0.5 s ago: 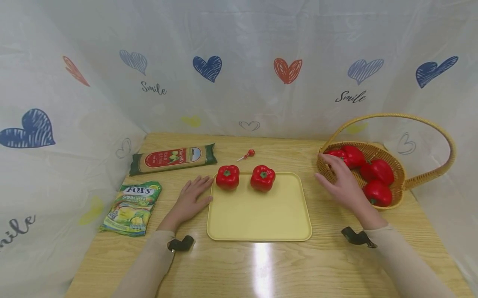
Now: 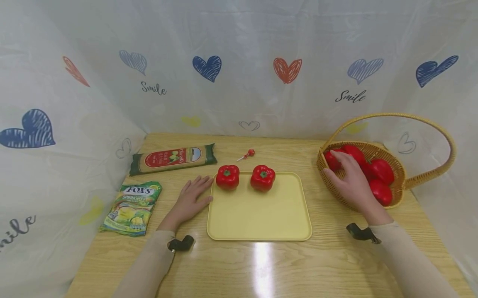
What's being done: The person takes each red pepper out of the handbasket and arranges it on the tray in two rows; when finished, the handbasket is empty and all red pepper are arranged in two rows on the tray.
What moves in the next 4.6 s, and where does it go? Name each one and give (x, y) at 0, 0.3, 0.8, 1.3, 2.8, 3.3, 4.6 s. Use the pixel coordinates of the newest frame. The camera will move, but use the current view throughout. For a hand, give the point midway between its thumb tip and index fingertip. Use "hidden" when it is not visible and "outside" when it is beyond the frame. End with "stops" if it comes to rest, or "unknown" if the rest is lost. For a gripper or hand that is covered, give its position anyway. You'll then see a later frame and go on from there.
red bell pepper: (334, 160) (334, 160) (335, 159) (335, 159) (337, 158) (340, 162) (345, 164)
right hand: (327, 162) (332, 159) (334, 155) (334, 155) (335, 156) (339, 158) (343, 159)

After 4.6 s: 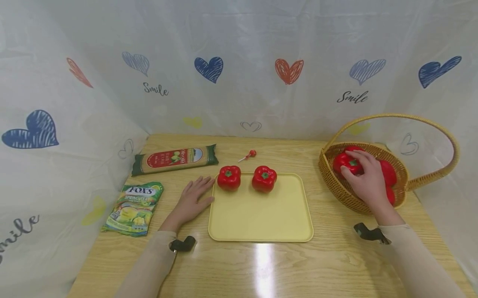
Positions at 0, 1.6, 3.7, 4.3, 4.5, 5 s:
red bell pepper: (347, 165) (342, 166) (301, 180) (295, 180) stops
right hand: (345, 160) (340, 161) (297, 178) (291, 178) stops

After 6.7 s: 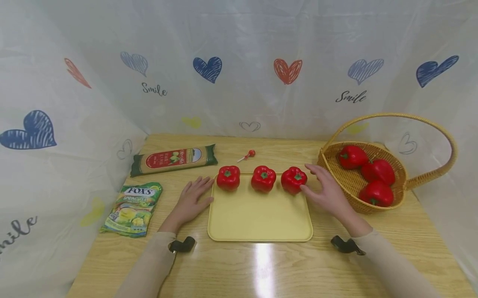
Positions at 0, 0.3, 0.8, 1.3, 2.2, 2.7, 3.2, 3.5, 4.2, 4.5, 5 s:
red bell pepper: (376, 194) (376, 194) (376, 194) (376, 194) (376, 194) (376, 194) (372, 192) (368, 191) (362, 188) (362, 188) (358, 188)
right hand: (302, 177) (309, 177) (324, 176) (340, 175) (366, 179) (370, 185) (368, 185) (365, 181) (363, 175) (364, 176) (357, 181)

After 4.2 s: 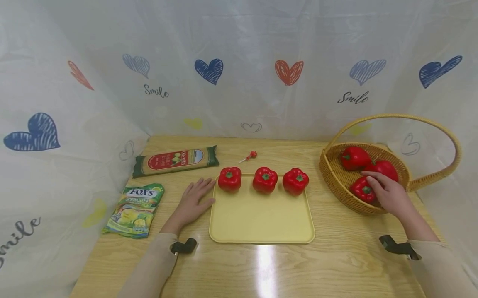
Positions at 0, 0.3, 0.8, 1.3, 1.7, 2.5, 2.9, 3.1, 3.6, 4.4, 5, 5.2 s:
red bell pepper: (364, 190) (364, 190) (360, 189) (359, 184) (364, 183) (363, 183) (362, 183) (363, 182) (363, 180) (359, 179) stops

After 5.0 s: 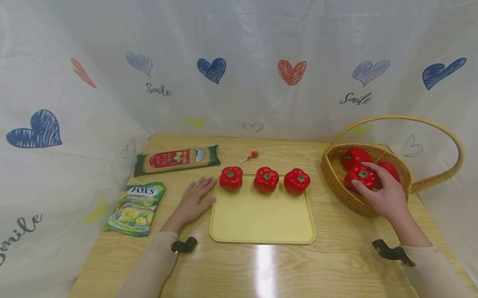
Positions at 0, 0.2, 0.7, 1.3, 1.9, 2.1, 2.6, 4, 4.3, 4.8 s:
red bell pepper: (360, 179) (360, 179) (357, 178) (341, 184) (329, 190) (326, 192) (317, 196) (284, 204) (276, 206) (262, 207)
right hand: (359, 174) (360, 173) (356, 173) (339, 180) (325, 189) (322, 191) (312, 195) (277, 206) (269, 208) (254, 209)

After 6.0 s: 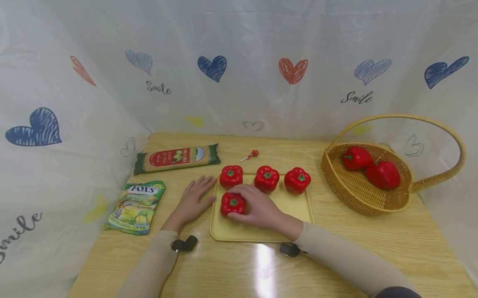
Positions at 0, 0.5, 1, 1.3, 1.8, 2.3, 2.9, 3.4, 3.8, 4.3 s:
right hand: (225, 206) (223, 204) (223, 205) (223, 205) (229, 203) (238, 200) (247, 199) (261, 197) (274, 194) (294, 189)

